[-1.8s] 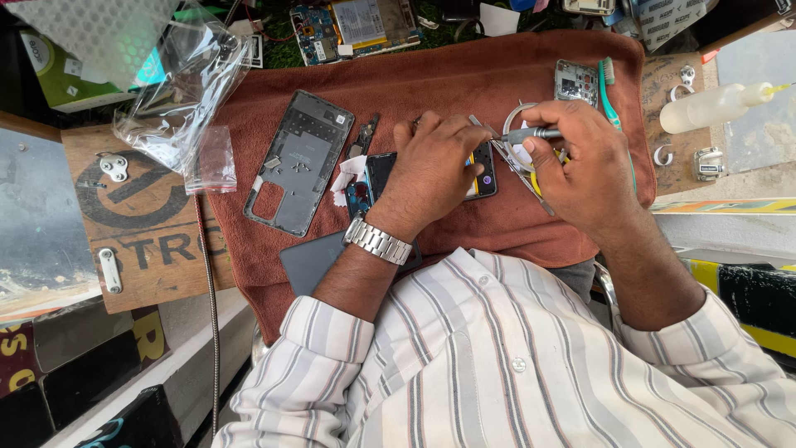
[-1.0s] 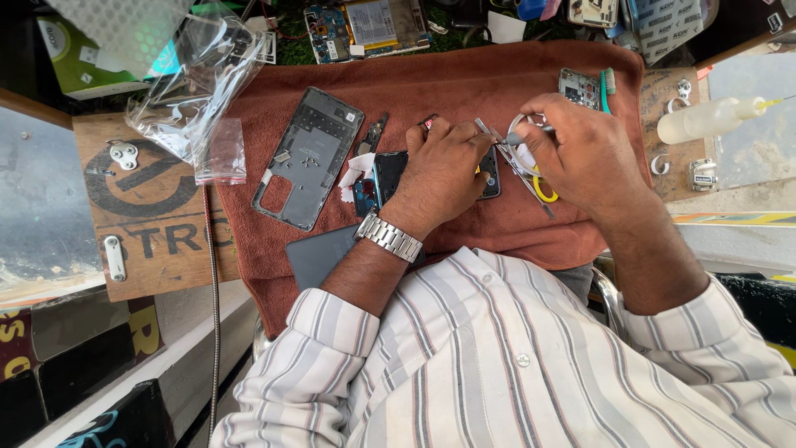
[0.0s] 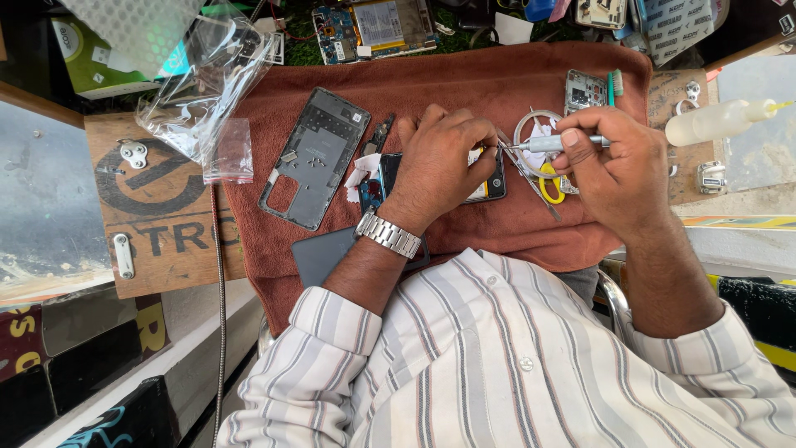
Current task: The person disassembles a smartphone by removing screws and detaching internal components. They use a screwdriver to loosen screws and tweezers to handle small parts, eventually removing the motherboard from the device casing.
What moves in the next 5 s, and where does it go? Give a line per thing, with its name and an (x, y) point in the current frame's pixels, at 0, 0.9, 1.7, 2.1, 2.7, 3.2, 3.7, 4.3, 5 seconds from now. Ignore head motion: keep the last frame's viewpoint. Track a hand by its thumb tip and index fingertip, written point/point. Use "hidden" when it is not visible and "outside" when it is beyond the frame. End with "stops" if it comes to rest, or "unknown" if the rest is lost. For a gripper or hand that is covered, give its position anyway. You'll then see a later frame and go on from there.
silver precision screwdriver: (560, 143) (551, 143) (532, 137) (524, 134) (512, 132) (527, 132) (516, 141) (529, 131) (525, 129)
left hand: (487, 159)/(490, 149) (494, 163)/(490, 155) (485, 181)/(496, 144) (486, 180)/(494, 142) (297, 157)/(292, 153) (309, 169)/(304, 160) (309, 125)/(302, 131) (452, 154)/(449, 153) (466, 169)/(467, 164)
right hand: (567, 129)/(560, 128) (559, 147)/(552, 132) (531, 146)/(527, 132) (524, 127)/(528, 112) (520, 120)/(516, 88) (527, 126)/(540, 118) (511, 127)/(515, 113) (525, 125)/(524, 96) (520, 129)/(512, 105)

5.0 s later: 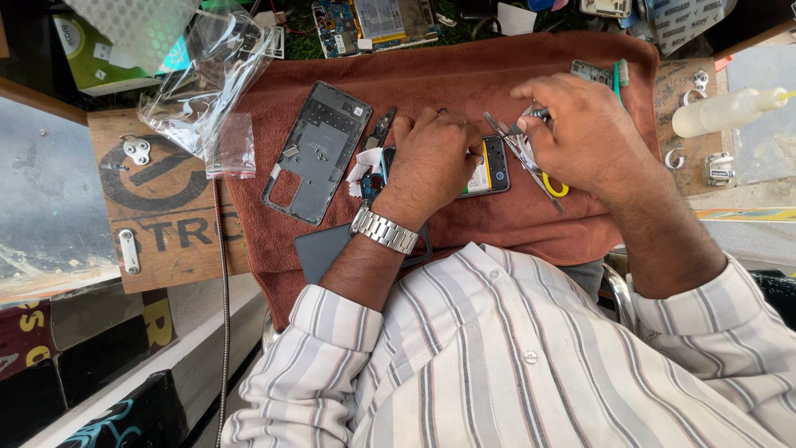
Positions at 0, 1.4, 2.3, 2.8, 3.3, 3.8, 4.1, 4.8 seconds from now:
silver precision screwdriver: (530, 119) (549, 139) (521, 135) (520, 130) (529, 126) (552, 121) (547, 128) (527, 134)
left hand: (471, 161)/(472, 156) (493, 163)/(489, 156) (483, 172)/(492, 145) (470, 165)/(480, 140) (370, 108)/(368, 104) (477, 171)/(489, 154) (479, 174)/(482, 161) (473, 177)/(484, 163)
right hand: (524, 119)/(517, 96) (542, 138)/(545, 117) (524, 147)/(512, 128) (510, 131)/(514, 119) (515, 134)/(516, 94) (531, 127)/(552, 88) (528, 136)/(547, 100) (522, 145)/(520, 117)

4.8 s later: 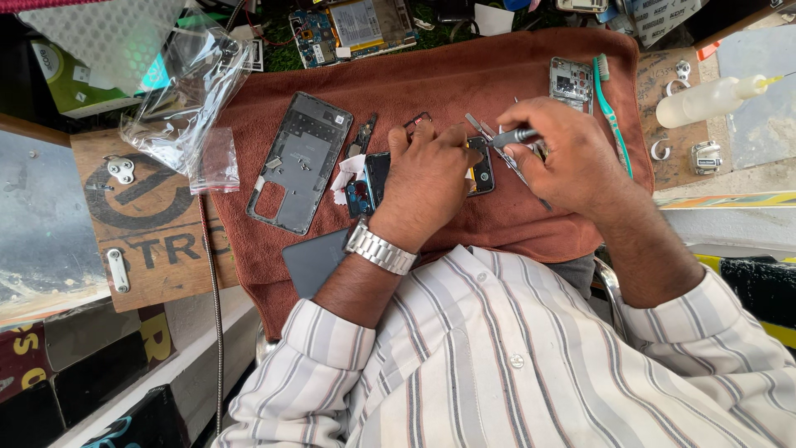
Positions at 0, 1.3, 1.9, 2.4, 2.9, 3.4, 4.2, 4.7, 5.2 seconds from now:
silver precision screwdriver: (512, 137) (491, 138) (486, 142) (497, 132) (501, 134) (531, 150) (527, 173) (511, 184) (512, 177)
left hand: (463, 181)/(473, 166) (303, 170)/(283, 156) (312, 119)/(310, 132) (452, 170)/(456, 161) (463, 166)/(462, 160) (472, 166)/(466, 160) (474, 203)/(490, 188) (476, 202)/(490, 185) (473, 198)/(486, 181)
right hand: (508, 147)/(504, 120) (485, 123)/(486, 113) (474, 127)/(475, 113) (485, 132)/(490, 112) (488, 119)/(502, 122) (521, 141)/(523, 133) (517, 182)/(519, 164) (533, 191)/(498, 177) (512, 175)/(514, 154)

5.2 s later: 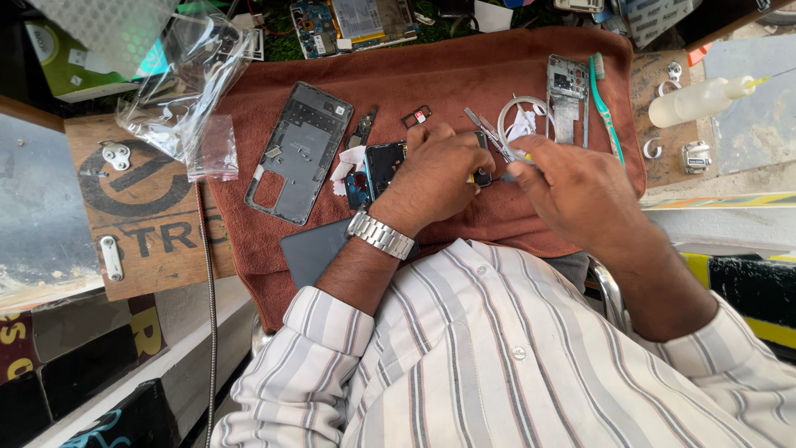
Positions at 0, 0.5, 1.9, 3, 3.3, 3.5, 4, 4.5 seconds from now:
left hand: (474, 194)/(488, 177) (258, 132)/(252, 131) (324, 110)/(320, 125) (373, 134)/(357, 141) (301, 114)/(286, 121) (259, 123)/(240, 132) (290, 170)/(284, 159) (424, 155)/(426, 136)
right hand: (515, 170)/(517, 150) (513, 172)/(508, 152) (506, 186)/(511, 153) (515, 185)/(511, 161) (514, 184)/(511, 163) (511, 179)/(519, 162) (503, 202)/(508, 152) (530, 197)/(513, 158)

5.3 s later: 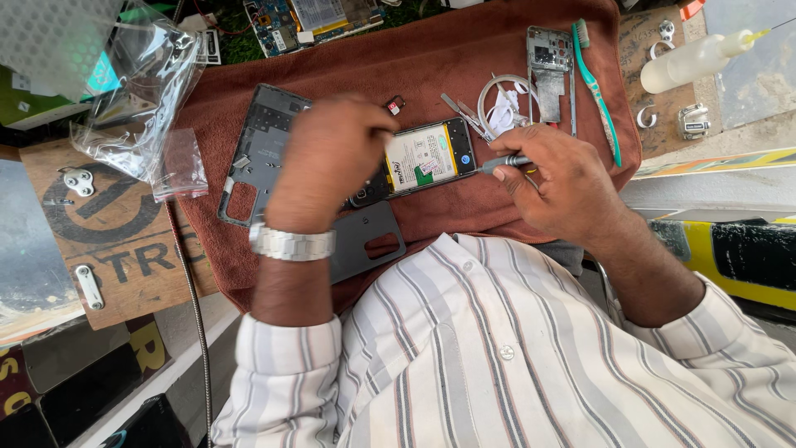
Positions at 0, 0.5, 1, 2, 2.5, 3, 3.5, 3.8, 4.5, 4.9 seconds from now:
silver precision screwdriver: (507, 162) (478, 169) (472, 173) (498, 160) (492, 163) (489, 164) (476, 173) (477, 172) (506, 147) (495, 143)
left hand: (388, 135)/(391, 130) (259, 142)/(241, 150) (281, 149)/(254, 158) (449, 180)/(451, 167) (440, 182)/(451, 175) (440, 182)/(452, 175) (444, 183)/(449, 172) (457, 178)/(456, 174) (452, 180)/(448, 172) (453, 182)/(449, 169)
right hand: (500, 171)/(497, 147) (478, 173)/(470, 156) (503, 183)/(465, 173) (500, 170)/(492, 151) (491, 172)/(483, 155) (486, 172)/(481, 157) (502, 185)/(467, 157) (505, 193)/(476, 163) (502, 157)/(505, 137) (481, 149)/(498, 135)

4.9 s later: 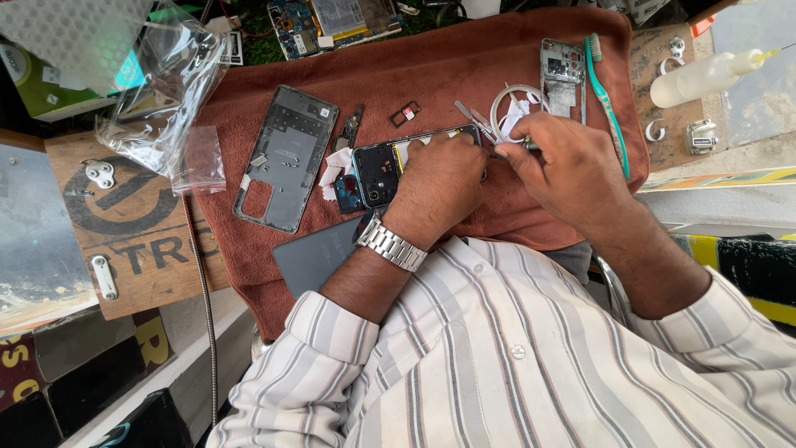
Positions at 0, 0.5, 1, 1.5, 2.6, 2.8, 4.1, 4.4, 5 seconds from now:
silver precision screwdriver: (516, 147) (508, 149) (515, 148) (505, 149) (513, 148) (504, 153) (508, 119) (497, 117) (495, 118)
right hand: (502, 152)/(519, 139) (510, 162)/(501, 129) (519, 165)/(512, 127) (510, 161)/(503, 143) (497, 154)/(497, 122) (507, 159)/(494, 126) (495, 129)/(505, 114) (480, 123)/(487, 98) (497, 121)/(480, 100)

